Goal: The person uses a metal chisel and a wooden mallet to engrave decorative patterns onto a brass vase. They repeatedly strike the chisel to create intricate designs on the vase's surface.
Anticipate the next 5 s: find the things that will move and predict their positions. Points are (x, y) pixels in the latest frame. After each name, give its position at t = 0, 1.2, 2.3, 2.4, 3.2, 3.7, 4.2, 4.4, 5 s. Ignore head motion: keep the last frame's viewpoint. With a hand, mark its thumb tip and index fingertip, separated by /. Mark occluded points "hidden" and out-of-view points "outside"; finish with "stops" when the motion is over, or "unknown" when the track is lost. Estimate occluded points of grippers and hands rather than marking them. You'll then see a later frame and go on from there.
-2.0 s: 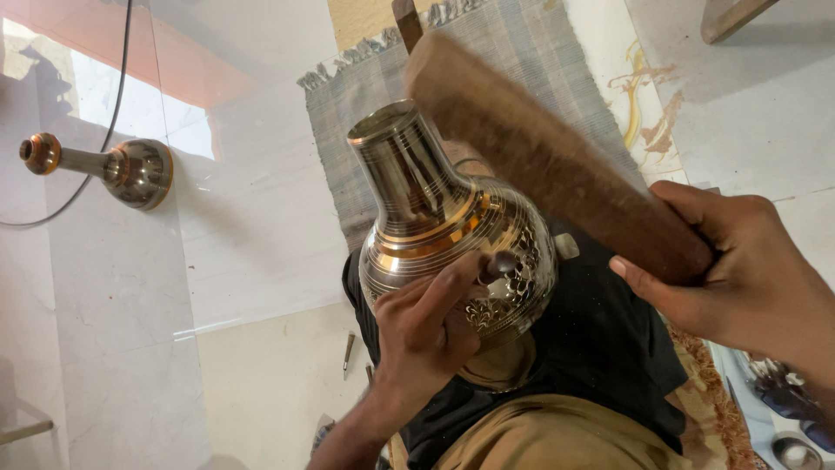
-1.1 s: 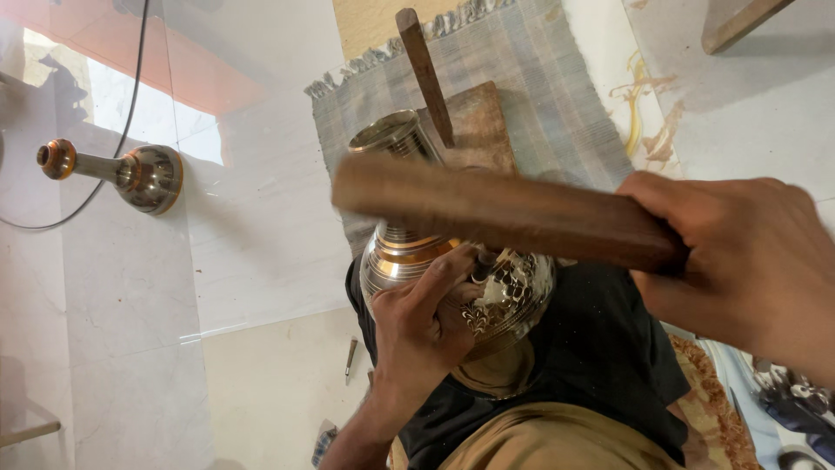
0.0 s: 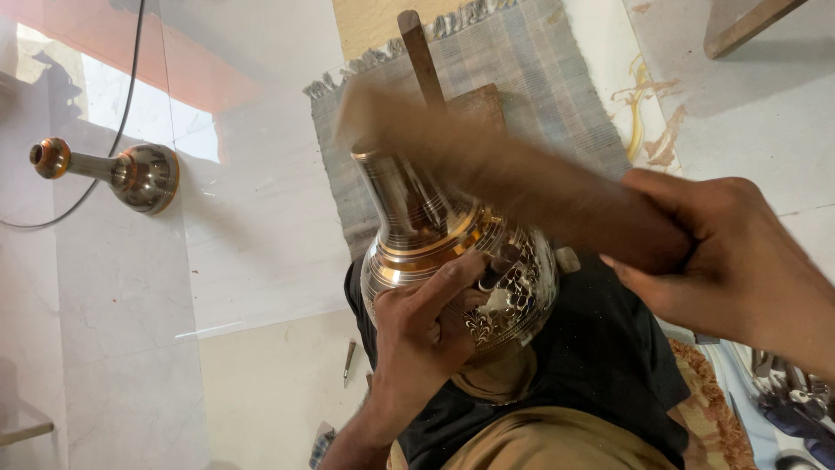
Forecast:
wooden mallet stick: (515, 180) (534, 190) (403, 173) (443, 249) (437, 99) (420, 144) (435, 203) (431, 164) (438, 137)
dark metal chisel: (493, 272) (439, 273) (457, 269) (459, 290) (455, 252) (454, 254) (454, 256) (458, 252) (464, 254)
left hand: (447, 299)/(476, 256) (434, 291)/(426, 251) (435, 308)/(435, 265) (435, 310)/(436, 267) (435, 298)/(439, 237) (436, 306)/(439, 237) (432, 282)/(434, 238) (434, 274)/(439, 237) (433, 278)/(447, 238)
right hand: (639, 280)/(634, 249) (582, 279)/(593, 259) (578, 268)/(562, 222) (609, 273)/(584, 236) (555, 221)/(562, 189) (582, 238)/(571, 207) (571, 246)/(568, 211) (571, 241)/(567, 203) (579, 250)/(567, 214)

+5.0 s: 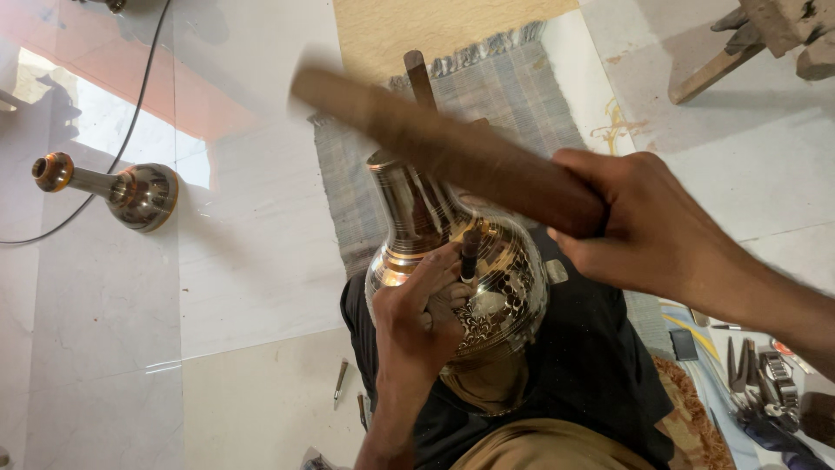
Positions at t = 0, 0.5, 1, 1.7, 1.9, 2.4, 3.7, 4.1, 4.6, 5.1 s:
wooden mallet stick: (450, 149) (465, 221) (444, 154) (422, 223) (608, 168) (598, 263) (650, 312) (586, 268) (433, 289) (309, 334)
dark metal chisel: (468, 257) (473, 266) (441, 266) (419, 275) (343, 277) (346, 214) (330, 306) (359, 335) (389, 335) hidden
large engraved brass vase: (446, 244) (446, 244) (446, 244) (446, 244) (442, 264) (470, 262) (417, 257) stops
left hand: (438, 279)/(453, 241) (439, 282)/(455, 244) (431, 287)/(423, 250) (425, 286)/(408, 257) (372, 285)/(351, 266) (365, 226)/(354, 209) (350, 318)/(335, 314) (383, 341)/(365, 328) (402, 329)/(394, 325) (407, 343)/(406, 340)
right hand: (573, 251)/(563, 220) (578, 256)/(569, 239) (551, 233)/(541, 198) (564, 232)/(533, 198) (568, 255)/(574, 233) (586, 300)/(571, 291) (625, 370)/(624, 345) (568, 365)/(577, 338) (536, 346)/(511, 282) (465, 333)/(453, 296)

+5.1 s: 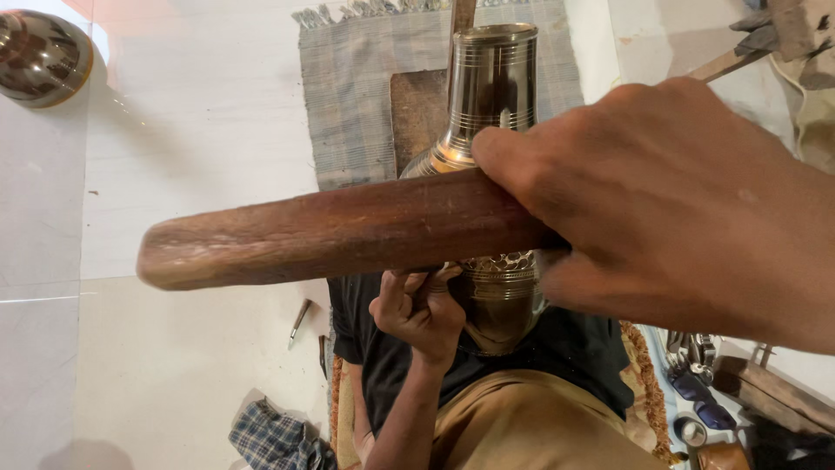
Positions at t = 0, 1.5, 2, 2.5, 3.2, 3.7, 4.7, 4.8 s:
wooden mallet stick: (378, 228) (465, 236) (439, 239) (474, 248) (455, 243) (507, 258) (494, 273) (450, 289)
left hand: (425, 276)/(426, 273) (422, 285)/(419, 292) (418, 292)/(416, 314) (414, 282)/(418, 310) (456, 266)/(451, 266) (440, 288)/(437, 293) (452, 301)/(447, 283) (462, 310)/(444, 274)
right hand: (586, 234)/(570, 198) (546, 225)/(543, 179) (555, 246)/(546, 203) (568, 250)/(577, 210) (618, 294)/(565, 213) (625, 292)/(609, 242) (620, 295)/(603, 248) (621, 298)/(599, 238)

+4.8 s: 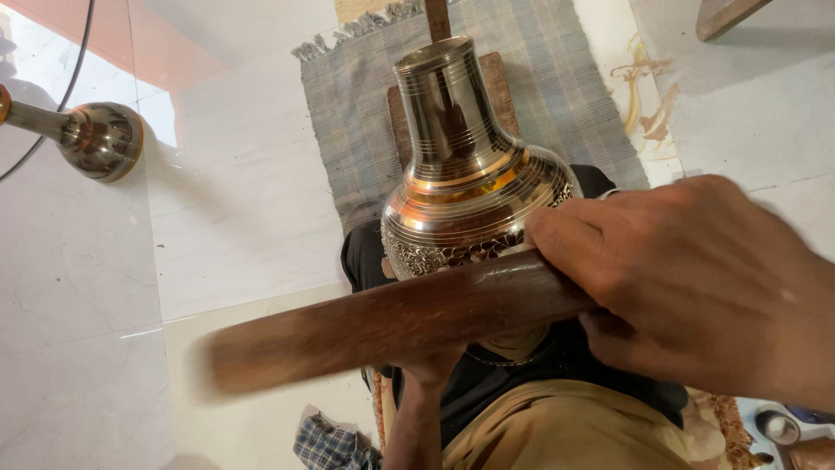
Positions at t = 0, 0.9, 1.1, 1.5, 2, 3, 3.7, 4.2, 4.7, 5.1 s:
wooden mallet stick: (424, 317) (406, 296) (422, 292) (363, 267) (421, 251) (444, 286) (405, 305) (438, 307) (482, 282) (509, 265)
left hand: (466, 322)/(441, 289) (455, 294)/(432, 285) (438, 298)/(438, 290) (437, 282)/(439, 284) (436, 280)/(439, 282) (435, 290)/(436, 286) (441, 296)/(426, 275) (456, 318)/(414, 271) (470, 299)/(446, 270) (467, 292)/(451, 259)
right hand: (610, 307)/(578, 242) (623, 302)/(584, 237) (603, 292)/(558, 225) (569, 286)/(536, 215) (585, 281)/(537, 208) (590, 289)/(584, 241) (608, 290)/(599, 244) (601, 297)/(582, 243) (642, 295)/(616, 246) (652, 286)/(625, 239)

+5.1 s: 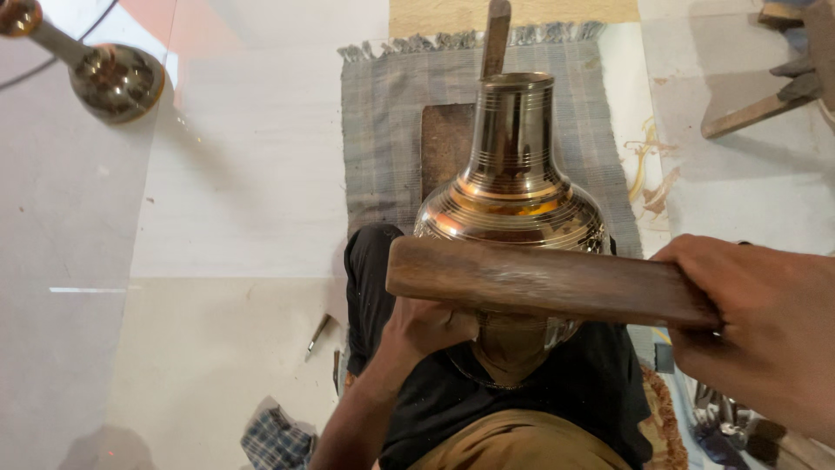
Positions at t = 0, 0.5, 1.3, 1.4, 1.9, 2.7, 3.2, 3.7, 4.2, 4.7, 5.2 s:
wooden mallet stick: (551, 282) (640, 199) (709, 102) (585, 217) (738, 224) (641, 368) stops
dark metal chisel: hidden (522, 254) (542, 248) (528, 262) (447, 250) (684, 321) (664, 333) (694, 316) (670, 308) (666, 310) (663, 290)
small flat brown stick: hidden (657, 309) (657, 309) (657, 309) (667, 307) (678, 304) (707, 337) stops
left hand: (476, 310)/(471, 274) (475, 273)/(504, 236) (497, 277)/(519, 233) (493, 281)/(515, 235) (471, 271)/(464, 252) (659, 330)/(676, 314) (664, 343)/(687, 334) (667, 303)/(660, 241) (650, 304)/(658, 246) (647, 300)/(657, 248) (642, 281)/(660, 248)
right hand: (666, 332)/(649, 285) (686, 276)/(686, 247) (711, 244)/(702, 227) (709, 251)/(701, 236) (699, 280)/(719, 267) (668, 319)/(692, 302) (651, 348)/(651, 309) (692, 301)/(700, 289) (671, 302)/(675, 290) (666, 307)/(669, 299) (667, 303)/(668, 299)

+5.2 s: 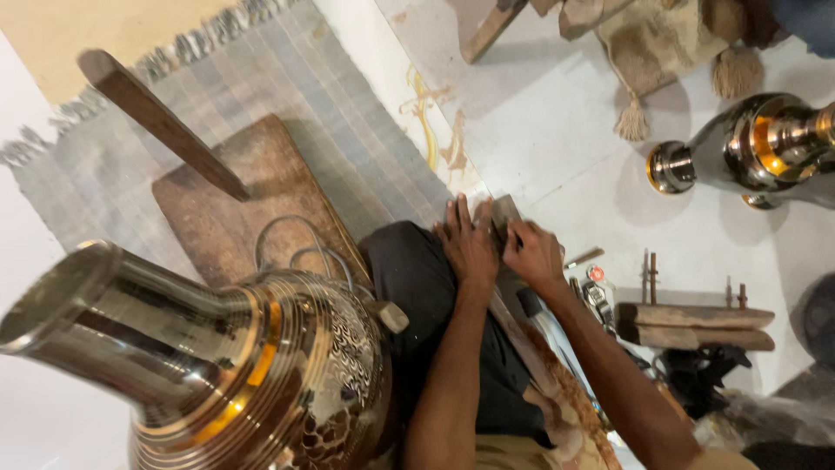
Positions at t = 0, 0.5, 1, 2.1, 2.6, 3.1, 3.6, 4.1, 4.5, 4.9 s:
dark metal chisel: (508, 235) (516, 271) (505, 238) (504, 238) (509, 268) (504, 231) (509, 263) (507, 250) (507, 227) (501, 229)
left hand: (487, 232)/(487, 198) (497, 258)/(488, 213) (493, 248)/(487, 209) (496, 237)/(488, 206) (493, 254)/(482, 212) (487, 239)/(483, 206) (488, 252)/(480, 208) (488, 245)/(485, 210) (496, 240)/(489, 205) (496, 241)/(485, 205)

